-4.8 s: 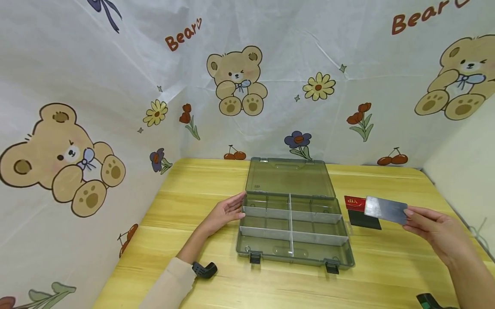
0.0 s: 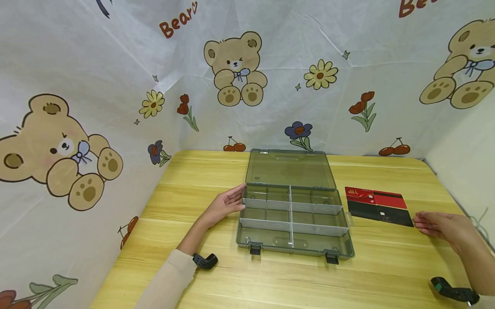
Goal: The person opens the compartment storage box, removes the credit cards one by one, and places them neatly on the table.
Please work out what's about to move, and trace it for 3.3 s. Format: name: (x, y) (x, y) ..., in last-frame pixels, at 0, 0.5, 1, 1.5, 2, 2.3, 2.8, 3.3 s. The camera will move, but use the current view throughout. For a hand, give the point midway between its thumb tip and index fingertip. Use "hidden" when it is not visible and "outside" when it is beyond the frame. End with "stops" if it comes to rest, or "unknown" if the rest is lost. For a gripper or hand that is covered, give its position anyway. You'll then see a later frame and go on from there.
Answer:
right hand: (422, 214) (414, 213) (403, 216) (393, 222) (392, 223) (391, 223) (388, 221) (378, 222)

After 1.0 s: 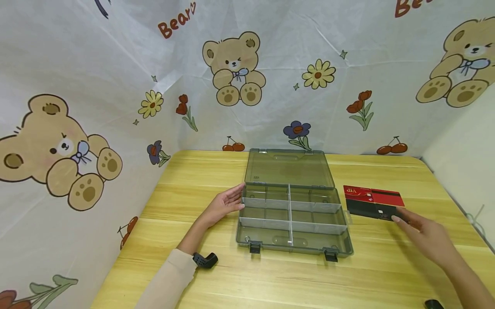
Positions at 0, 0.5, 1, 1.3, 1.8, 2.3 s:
right hand: (401, 214) (391, 220) (390, 221) (389, 221) (386, 219) (376, 219)

